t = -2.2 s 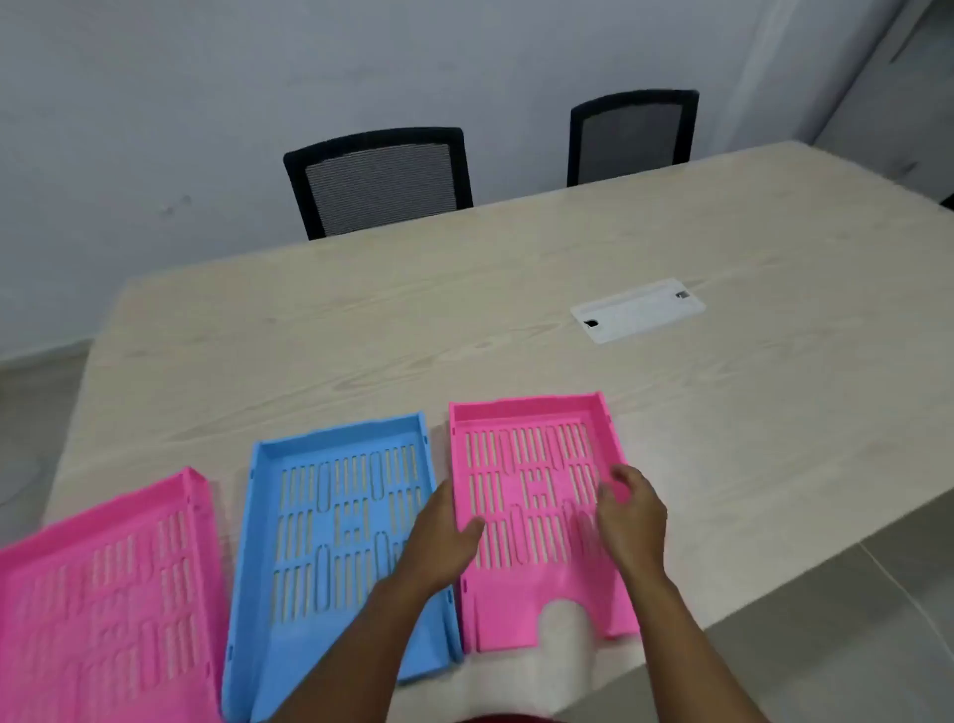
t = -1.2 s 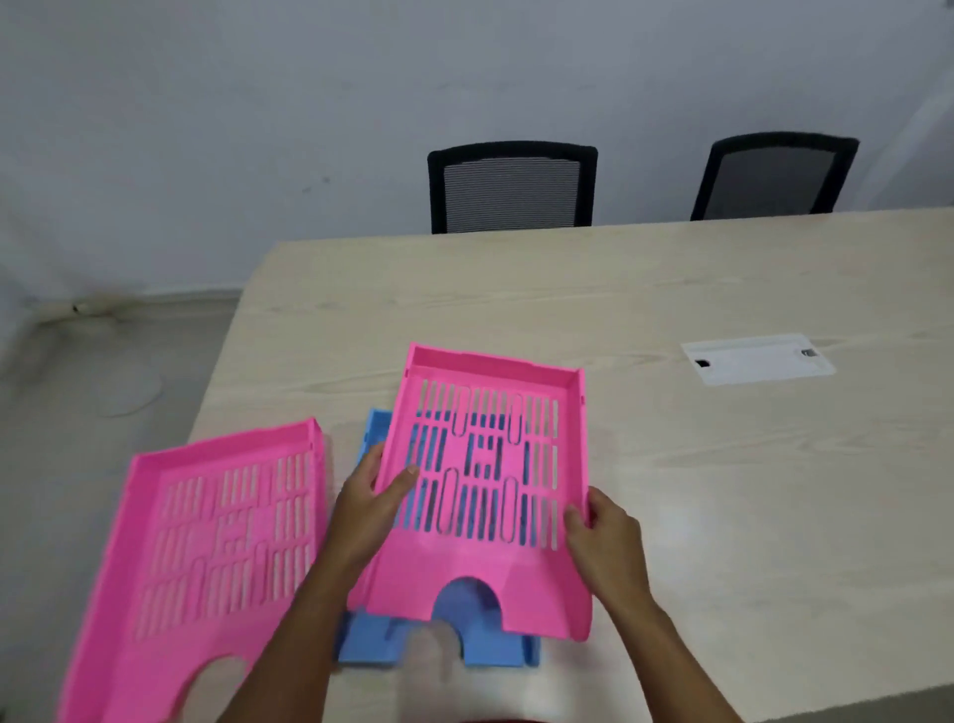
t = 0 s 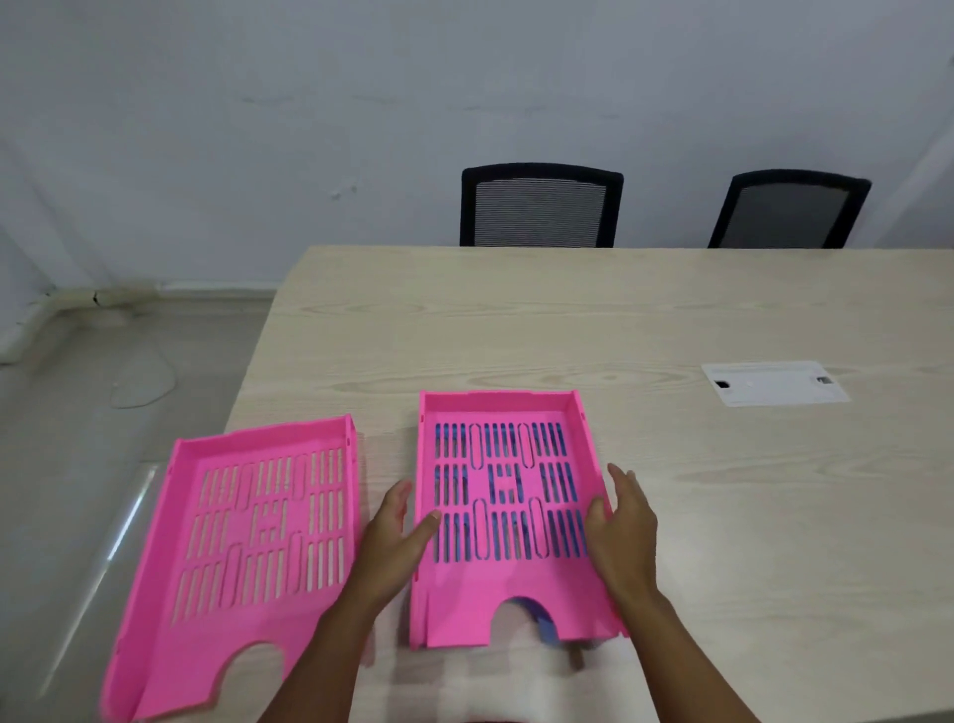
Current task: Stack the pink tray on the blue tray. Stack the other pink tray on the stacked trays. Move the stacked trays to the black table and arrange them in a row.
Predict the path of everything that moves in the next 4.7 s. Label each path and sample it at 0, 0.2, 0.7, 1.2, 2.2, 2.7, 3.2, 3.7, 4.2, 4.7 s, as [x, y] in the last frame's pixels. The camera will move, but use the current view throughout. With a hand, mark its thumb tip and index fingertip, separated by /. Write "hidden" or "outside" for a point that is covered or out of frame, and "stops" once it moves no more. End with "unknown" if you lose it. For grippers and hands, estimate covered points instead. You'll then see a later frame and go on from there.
pink plastic tray: [510, 513] [516, 517] [516, 517] [516, 517] [516, 517] [516, 517] [519, 510] [335, 567] outside outside
blue plastic tray: [508, 525] [508, 525] [508, 525] [508, 525] [508, 525] [508, 525] [524, 517] [333, 578] outside outside
pink plastic tray: [261, 552] [261, 552] [266, 550] [266, 522] [513, 498] [521, 499] [516, 498] [330, 557] outside outside
left hand: [439, 514]/[412, 477] [385, 513]/[363, 479] [174, 596]/[108, 564] [148, 571]/[142, 554] [439, 515]/[417, 507] [447, 512]/[428, 500] [450, 486]/[450, 484] [216, 638]/[235, 619] outside unknown
right hand: [602, 503]/[609, 470] [528, 487]/[534, 453] [333, 544]/[346, 525] [332, 516]/[340, 488] [616, 497]/[599, 481] [631, 496]/[613, 487] [613, 466]/[578, 485] [405, 483]/[382, 519] outside outside

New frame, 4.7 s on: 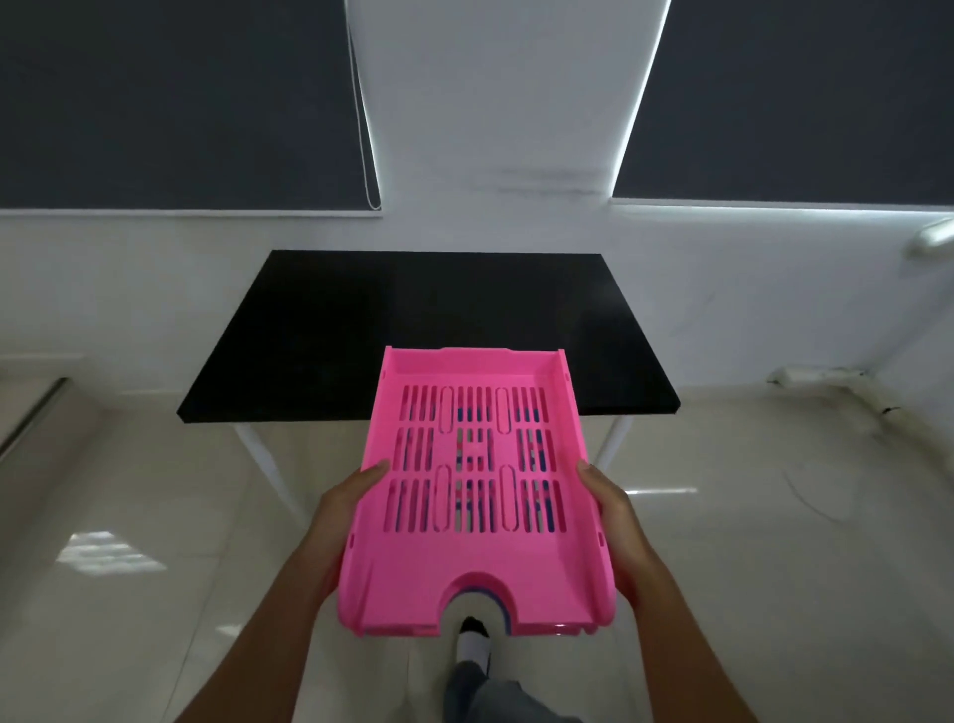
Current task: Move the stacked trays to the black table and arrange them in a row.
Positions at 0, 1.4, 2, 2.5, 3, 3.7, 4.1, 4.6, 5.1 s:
pink plastic tray: [475, 489] [441, 305] [441, 305] [441, 305] [441, 305] [373, 272] [312, 307] [322, 323] [334, 299]
blue plastic tray: [475, 496] hidden [438, 323] stops
pink plastic tray: [475, 480] [453, 277] [567, 294] [563, 322] stops
left hand: [391, 470]/[408, 477] [408, 236]/[405, 231] [541, 251]/[529, 250] [535, 280]/[535, 278] [460, 241]/[449, 228] [328, 243]/[332, 240] [265, 276]/[266, 279] [282, 284]/[268, 282] [397, 314]/[376, 290]
right hand: [579, 462]/[549, 471] [495, 235]/[488, 221] [618, 259]/[606, 241] [615, 291]/[602, 286] [539, 255]/[545, 253] [425, 248]/[416, 232] [355, 285]/[349, 273] [370, 274]/[365, 272] [474, 303]/[506, 296]

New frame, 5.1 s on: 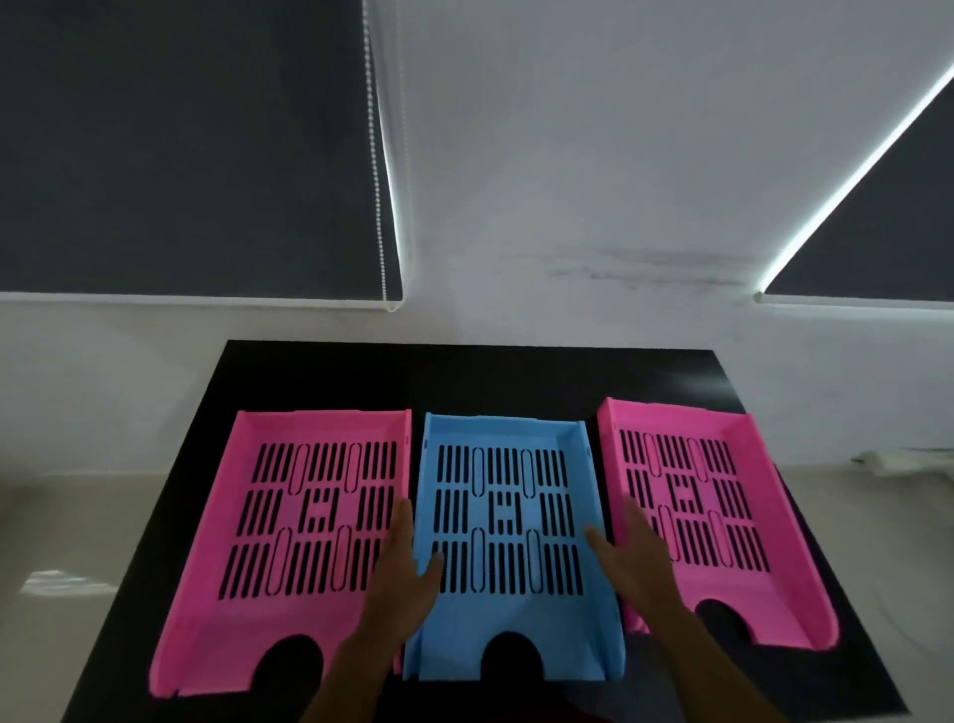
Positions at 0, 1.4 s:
blue plastic tray: [508, 540] [513, 467]
left hand: [444, 555]/[405, 493] [440, 479]/[427, 438]
right hand: [575, 526]/[619, 494] [594, 478]/[587, 471]

